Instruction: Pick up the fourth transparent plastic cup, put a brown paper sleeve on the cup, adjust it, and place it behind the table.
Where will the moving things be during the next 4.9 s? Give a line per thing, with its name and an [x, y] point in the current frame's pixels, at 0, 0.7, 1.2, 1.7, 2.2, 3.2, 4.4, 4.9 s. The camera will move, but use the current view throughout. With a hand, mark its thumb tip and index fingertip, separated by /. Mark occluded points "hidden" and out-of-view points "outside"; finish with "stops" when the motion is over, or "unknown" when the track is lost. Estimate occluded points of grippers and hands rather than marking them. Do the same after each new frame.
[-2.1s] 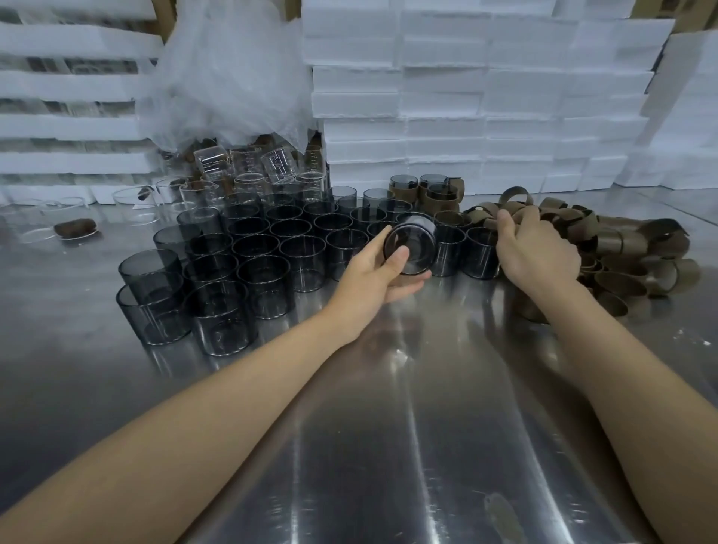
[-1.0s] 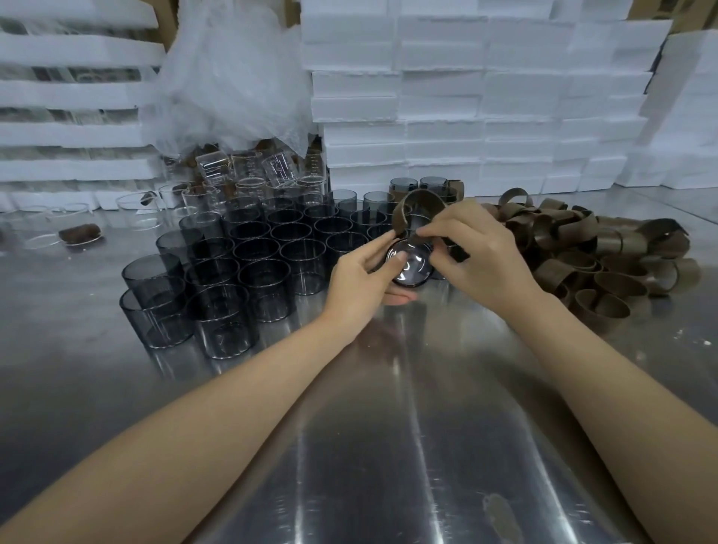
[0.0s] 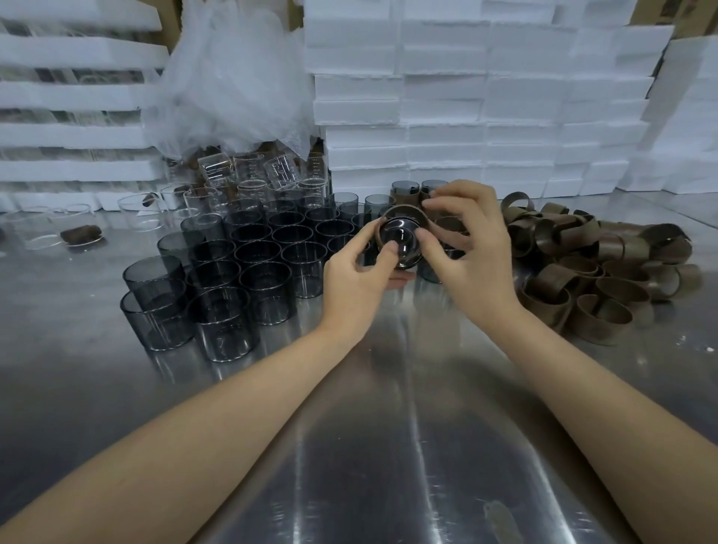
smoky transparent plastic cup: [401, 241] [404, 244] [403, 243] [403, 240] [409, 238] [411, 237] [413, 252] [412, 253]
brown paper sleeve: [404, 227] [405, 233] [403, 238] [403, 235] [409, 234] [411, 243] [413, 255] [412, 261]
left hand: [392, 243]/[391, 218] [394, 249]/[395, 226] [383, 255]/[390, 222] [380, 251]/[389, 217] [391, 232]/[393, 216] [382, 227]/[404, 239] [418, 291]/[390, 244] [417, 290]/[387, 248]
right hand: [422, 229]/[423, 204] [431, 229]/[424, 205] [431, 231]/[418, 210] [435, 226]/[425, 200] [428, 216]/[409, 219] [439, 214]/[404, 222] [412, 286]/[439, 241] [413, 284]/[441, 250]

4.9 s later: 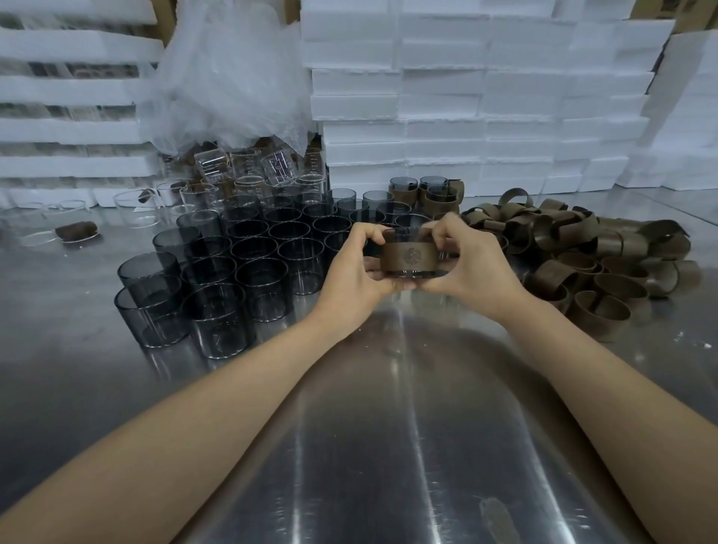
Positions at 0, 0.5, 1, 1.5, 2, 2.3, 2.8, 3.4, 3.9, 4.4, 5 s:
smoky transparent plastic cup: [409, 249] [401, 247] [405, 259] [401, 267] [399, 267] [399, 266] [398, 266] [399, 267] [398, 266] [401, 267] [485, 148]
brown paper sleeve: [409, 257] [401, 255] [405, 266] [401, 269] [399, 270] [399, 268] [398, 268] [399, 268] [398, 267] [401, 269] [484, 154]
left hand: [414, 286]/[384, 244] [383, 277]/[391, 216] [384, 281]/[392, 222] [375, 288]/[396, 254] [374, 288]/[393, 257] [373, 286]/[390, 240] [392, 293]/[390, 247] [393, 293]/[391, 249] [391, 293]/[389, 249] [396, 295]/[394, 246] [483, 150]/[476, 137]
right hand: [410, 281]/[439, 246] [427, 267]/[426, 236] [417, 287]/[403, 236] [423, 287]/[407, 238] [422, 287]/[406, 238] [421, 286]/[405, 238] [420, 286]/[402, 238] [420, 287]/[404, 241] [417, 288]/[409, 226] [406, 300]/[403, 241] [500, 142]/[495, 136]

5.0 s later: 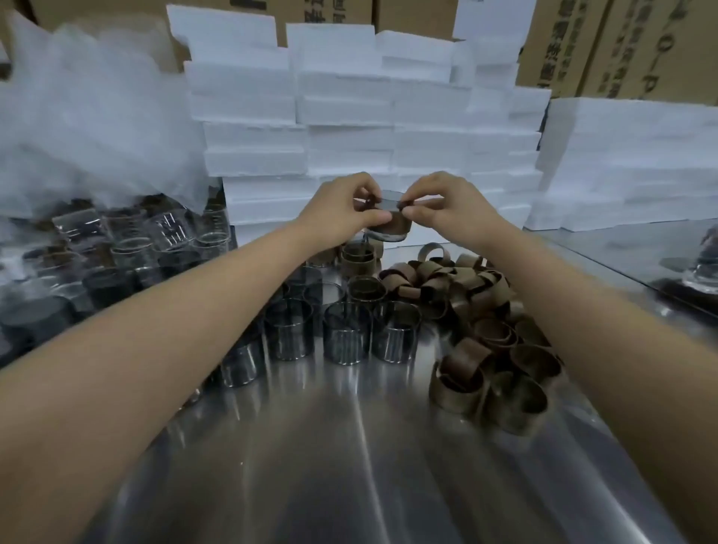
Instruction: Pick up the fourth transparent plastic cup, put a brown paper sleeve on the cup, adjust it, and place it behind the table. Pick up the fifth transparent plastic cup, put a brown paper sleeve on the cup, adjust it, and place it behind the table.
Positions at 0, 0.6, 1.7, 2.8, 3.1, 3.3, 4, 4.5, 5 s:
smoky transparent plastic cup: [388, 216] [401, 225] [390, 247] stops
brown paper sleeve: [388, 223] [400, 229] [390, 252] stops
smoky transparent plastic cup: [347, 332] [347, 332] [347, 332] [348, 328] [339, 311] [299, 314] [306, 325] [298, 338] [280, 363]
brown paper sleeve: [369, 254] [376, 245] [340, 195] [299, 384] [296, 385] [285, 404] stops
left hand: [388, 217]/[379, 204] [377, 237]/[370, 236] [341, 197]/[329, 164] [315, 386]/[296, 381] [304, 372]/[295, 341] [260, 338]/[268, 304] [277, 346]/[269, 309] [262, 336]/[264, 340] [274, 350]/[264, 335]
right hand: [404, 209]/[398, 203] [407, 219]/[410, 215] [386, 213]/[376, 186] [341, 340]/[339, 306] [346, 324]/[336, 305] [316, 351]/[302, 342] [283, 373]/[305, 294] [287, 380]/[296, 304] [271, 394]/[270, 326]

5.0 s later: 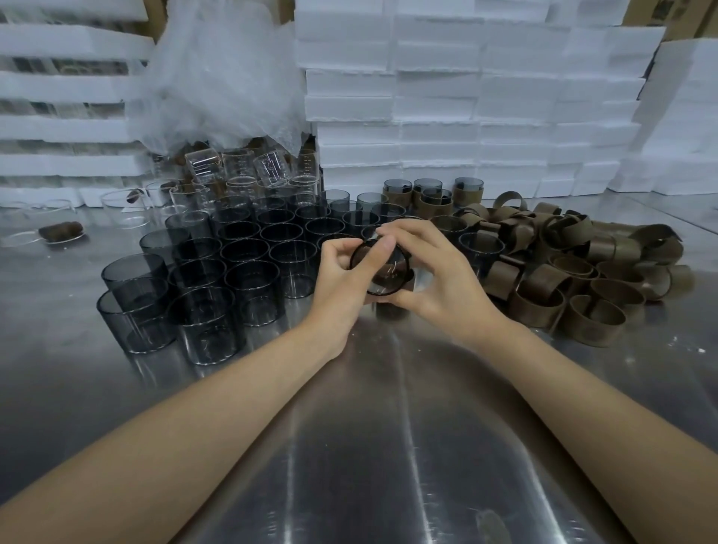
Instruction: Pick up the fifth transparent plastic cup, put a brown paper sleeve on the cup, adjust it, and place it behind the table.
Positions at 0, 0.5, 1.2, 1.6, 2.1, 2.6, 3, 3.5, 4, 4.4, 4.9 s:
smoky transparent plastic cup: [381, 266] [386, 252] [403, 234] [388, 252] [401, 240] [397, 245] [391, 252] [381, 253] [382, 259] [373, 258] [369, 258]
left hand: [392, 240]/[369, 241] [411, 273]/[375, 243] [381, 253]/[377, 229] [360, 224]/[367, 240] [339, 231]/[361, 221] [397, 252]/[387, 213] [368, 231]/[378, 219] [410, 256]/[390, 222] [360, 225]/[385, 232] [401, 252]/[381, 235] [337, 225]/[371, 223]
right hand: [377, 285]/[379, 230] [387, 279]/[390, 223] [389, 275]/[404, 212] [382, 291]/[388, 222] [424, 217]/[377, 239] [410, 236]/[378, 262] [407, 239]/[378, 274] [398, 247]/[370, 271] [395, 247]/[377, 279] [394, 250]/[368, 274] [391, 239]/[366, 275]

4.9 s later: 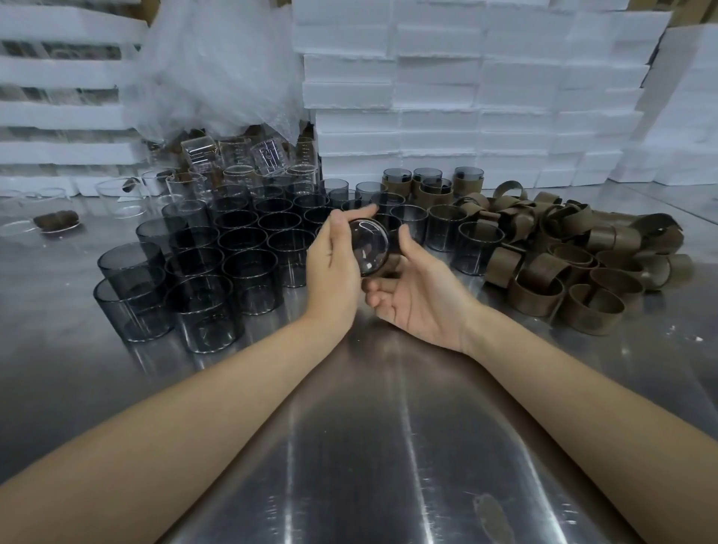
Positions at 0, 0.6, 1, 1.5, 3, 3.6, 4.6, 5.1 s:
smoky transparent plastic cup: [368, 247] [408, 254] [388, 252] [373, 238] [400, 248] [361, 229] [390, 230] [382, 243]
left hand: [335, 213]/[370, 211] [410, 248]/[399, 194] [416, 259]/[390, 221] [387, 219]/[384, 240] [427, 266]/[399, 232] [394, 240]/[356, 213] [354, 226]/[355, 198] [414, 266]/[369, 199]
right hand: [391, 227]/[365, 263] [394, 265]/[411, 254] [387, 293]/[408, 259] [394, 275]/[399, 199] [388, 267]/[380, 250] [422, 227]/[404, 200] [376, 264]/[405, 204] [385, 275]/[397, 226]

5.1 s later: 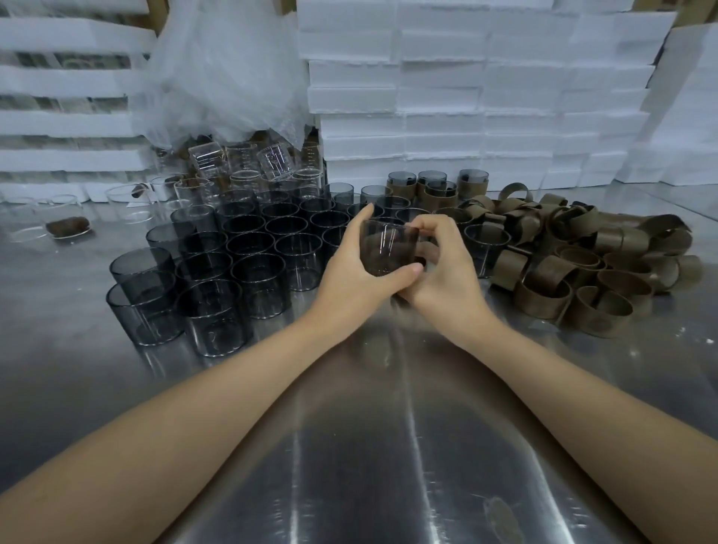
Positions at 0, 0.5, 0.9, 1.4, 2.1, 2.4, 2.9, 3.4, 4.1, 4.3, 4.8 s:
smoky transparent plastic cup: [388, 247] [396, 236] [379, 229] [383, 234] [379, 242] [387, 242] [389, 242] [392, 245] [390, 244] [393, 245] [400, 242]
brown paper sleeve: [407, 277] [407, 277] [411, 271] [435, 214] [405, 219] [394, 227] [390, 233] [392, 239] [390, 240] [392, 242] [400, 236]
left hand: [421, 269]/[375, 203] [415, 273]/[402, 234] [420, 250]/[363, 203] [410, 242]/[364, 198] [385, 238]/[356, 194] [368, 222]/[388, 213] [387, 244]/[386, 214] [380, 251]/[394, 220] [370, 261]/[385, 214] [374, 259]/[389, 218] [378, 222]/[397, 227]
right hand: [392, 278]/[403, 230] [396, 268]/[408, 202] [400, 273]/[404, 258] [427, 232]/[437, 235] [397, 243]/[420, 207] [391, 260]/[401, 198] [414, 232]/[404, 192] [420, 234]/[406, 198] [422, 240]/[403, 204] [420, 233]/[405, 206] [419, 226]/[395, 229]

